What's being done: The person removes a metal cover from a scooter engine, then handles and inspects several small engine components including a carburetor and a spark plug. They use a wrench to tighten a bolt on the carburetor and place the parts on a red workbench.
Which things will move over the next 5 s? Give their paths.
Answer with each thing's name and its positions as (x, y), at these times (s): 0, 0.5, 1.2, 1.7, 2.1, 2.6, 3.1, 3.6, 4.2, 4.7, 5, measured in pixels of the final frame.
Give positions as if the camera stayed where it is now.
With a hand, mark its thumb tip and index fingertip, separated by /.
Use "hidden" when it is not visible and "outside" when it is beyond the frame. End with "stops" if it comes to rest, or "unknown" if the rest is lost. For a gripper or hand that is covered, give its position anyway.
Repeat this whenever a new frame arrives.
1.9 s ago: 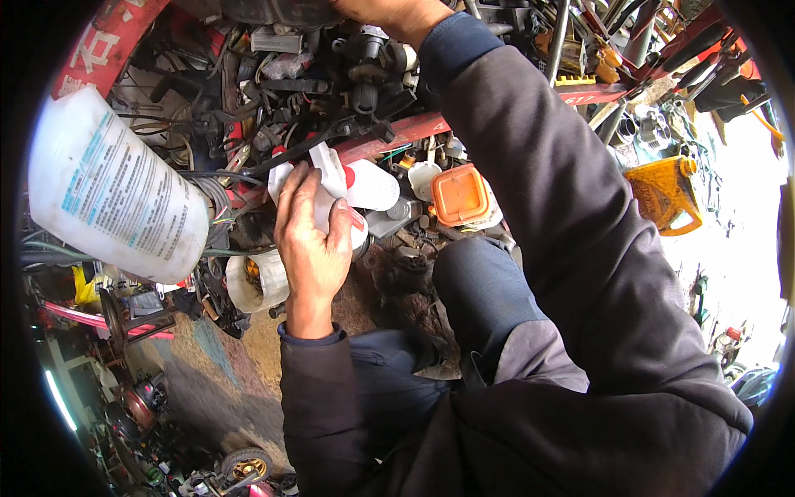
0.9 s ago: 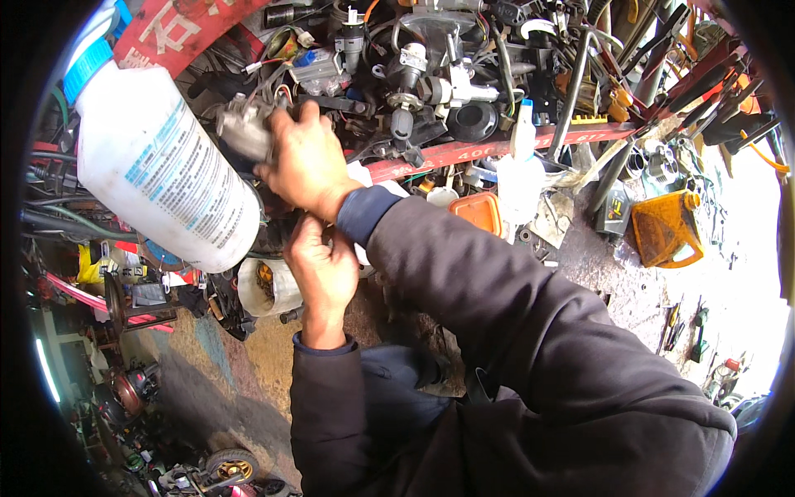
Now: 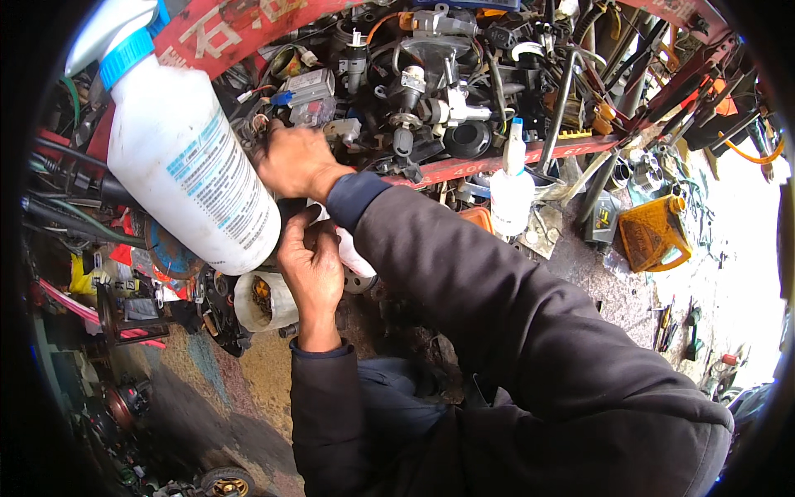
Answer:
silver cast-metal engine cover: (258, 162) (274, 157) stops
left hand: (324, 228)/(319, 211) (309, 236)/(304, 216) (309, 225)/(306, 205) (306, 238)/(299, 217) (308, 237)/(301, 218) (310, 244)/(300, 221) (322, 233)/(314, 212) (334, 231)/(325, 213) (340, 226)/(330, 208) (344, 220)/(333, 200) (345, 217)/(333, 194)
right hand: (265, 153)/(282, 139) (257, 109)/(291, 100) (271, 108)/(306, 95) (263, 107)/(292, 91) (360, 74)/(356, 64) (365, 25)/(359, 12) (423, 95)/(387, 85) (331, 46)/(329, 36) (381, 98)/(378, 92) (327, 102)/(343, 93) (343, 148)/(351, 135)

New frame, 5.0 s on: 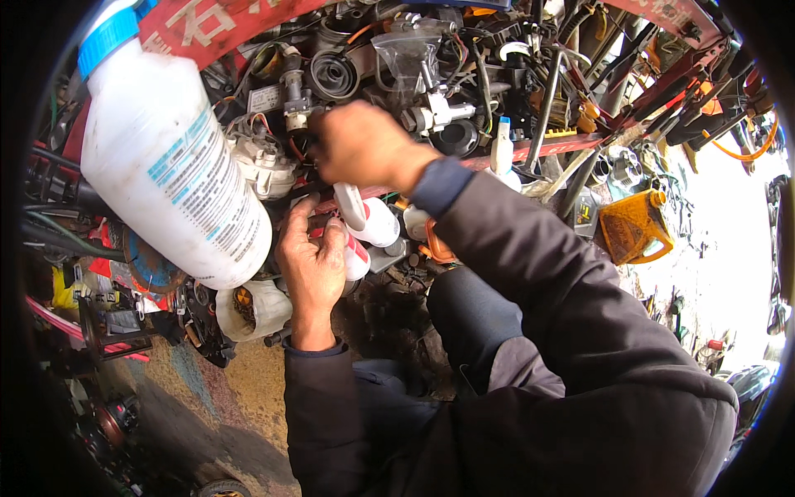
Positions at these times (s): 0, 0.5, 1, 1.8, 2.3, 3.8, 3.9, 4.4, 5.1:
clear plastic parts bag: (405, 60) (382, 45) (341, 82) (351, 109) (356, 124) hidden hidden hidden hidden
left hand: (331, 221)/(318, 197) (332, 224)/(319, 201) (347, 221)/(335, 190) (351, 208)/(337, 175) (353, 190)/(337, 171) (339, 191)/(317, 163) (338, 190)/(315, 163) (344, 196)/(320, 167) (331, 216)/(304, 188)
right hand: (327, 149)/(335, 135) (395, 60)/(406, 35) (312, 133)/(309, 124) (331, 95)/(333, 81) (285, 161)/(283, 150) (410, 61)/(418, 53) (423, 63)/(427, 63) (410, 36)/(416, 35) (436, 25)/(445, 23)

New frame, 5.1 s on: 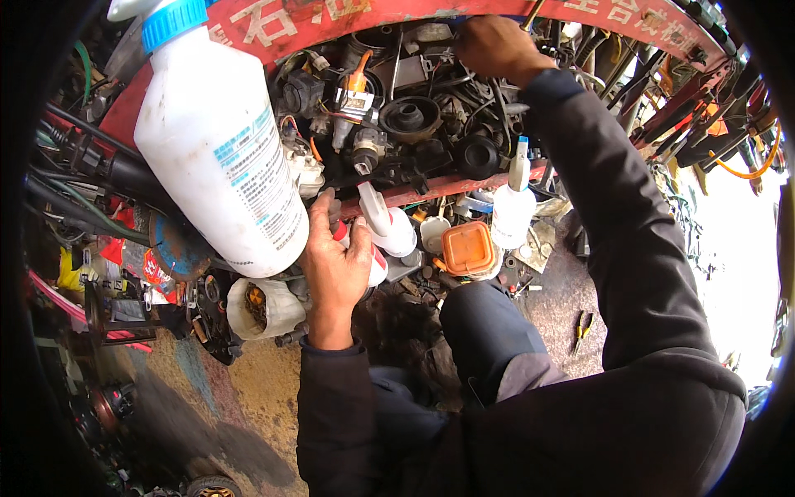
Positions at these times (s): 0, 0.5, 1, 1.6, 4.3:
left hand: (355, 222)/(331, 192) (376, 209)/(360, 183) (441, 169)/(427, 142) (470, 86)/(455, 74) outside
right hand: (461, 45)/(469, 43) (481, 91)/(489, 96) unknown

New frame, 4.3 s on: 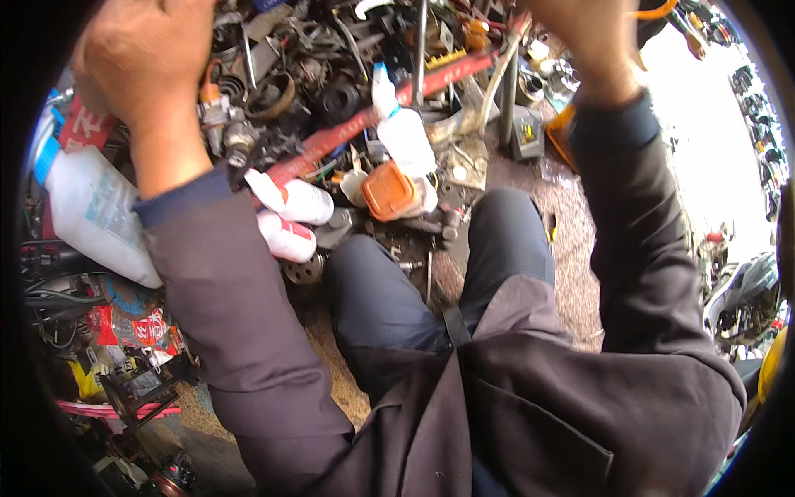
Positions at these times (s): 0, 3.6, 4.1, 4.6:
right hand: outside (427, 86)/(428, 83) (430, 84)/(438, 70) (449, 139)/(452, 131)

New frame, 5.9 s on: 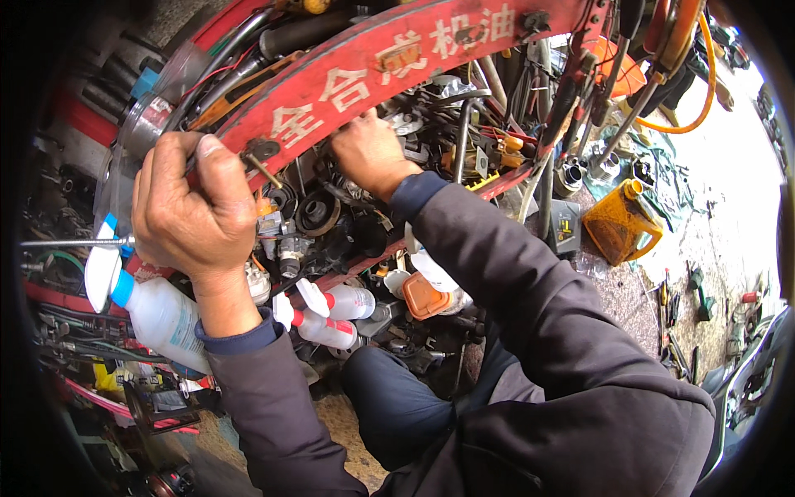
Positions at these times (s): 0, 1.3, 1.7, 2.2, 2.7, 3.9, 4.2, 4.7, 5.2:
small orange box: hidden (355, 116) (373, 136) (367, 140) stops
steel clamp tool with threaded rod and two jaws: hidden hidden hidden hidden hidden (399, 263) (401, 302) (401, 353) (405, 357)
left hand: (210, 138)/(207, 151) (205, 141)/(201, 149) (208, 140)/(204, 149) (222, 132)/(213, 151) (226, 133)/(213, 147) (345, 282)/(362, 266) (354, 333)/(371, 307) (349, 329)/(367, 312) (350, 322)/(371, 321)
right hand: (338, 145)/(339, 137) (293, 177)/(285, 149) (283, 184)/(294, 123) (384, 95)/(379, 60) (394, 92)/(374, 69) (496, 225)/(468, 220) (472, 256)/(448, 244) (433, 298)/(430, 302) (418, 338)/(413, 318)

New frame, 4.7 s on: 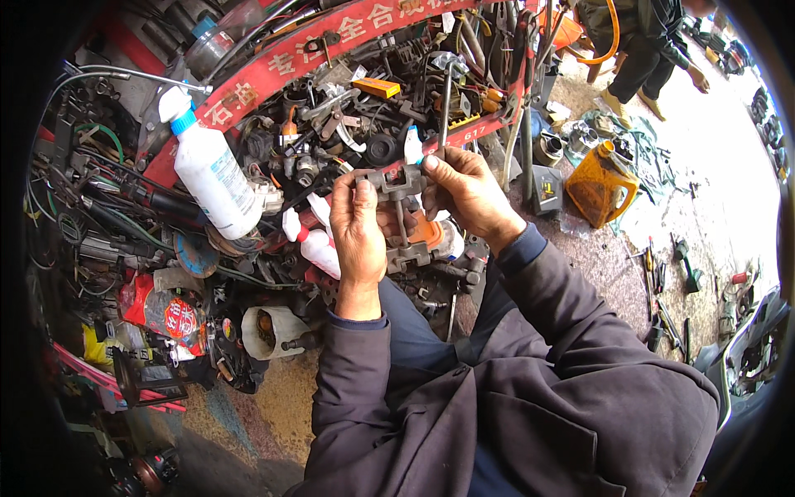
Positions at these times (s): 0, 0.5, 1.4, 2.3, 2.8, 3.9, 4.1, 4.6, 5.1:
steel clamp tool with threaded rod and two jaws: (400, 214) (403, 219) (430, 202) (428, 193) (440, 189) (452, 193) stops
left hand: (359, 184)/(374, 177) (360, 184)/(376, 188) (401, 188)/(395, 175) (428, 197)/(420, 186) (429, 192)/(423, 181) (424, 199)/(420, 199) (429, 203)/(424, 197) (427, 201)/(422, 194) (430, 206)/(425, 204)
right hand: (426, 160)/(424, 171) (415, 189)/(411, 182) (448, 180)/(440, 170) (456, 171)/(452, 187) (457, 192)/(447, 180) (472, 192)/(462, 182) (473, 192)/(463, 186) (474, 195)/(464, 187) (474, 199)/(462, 185)

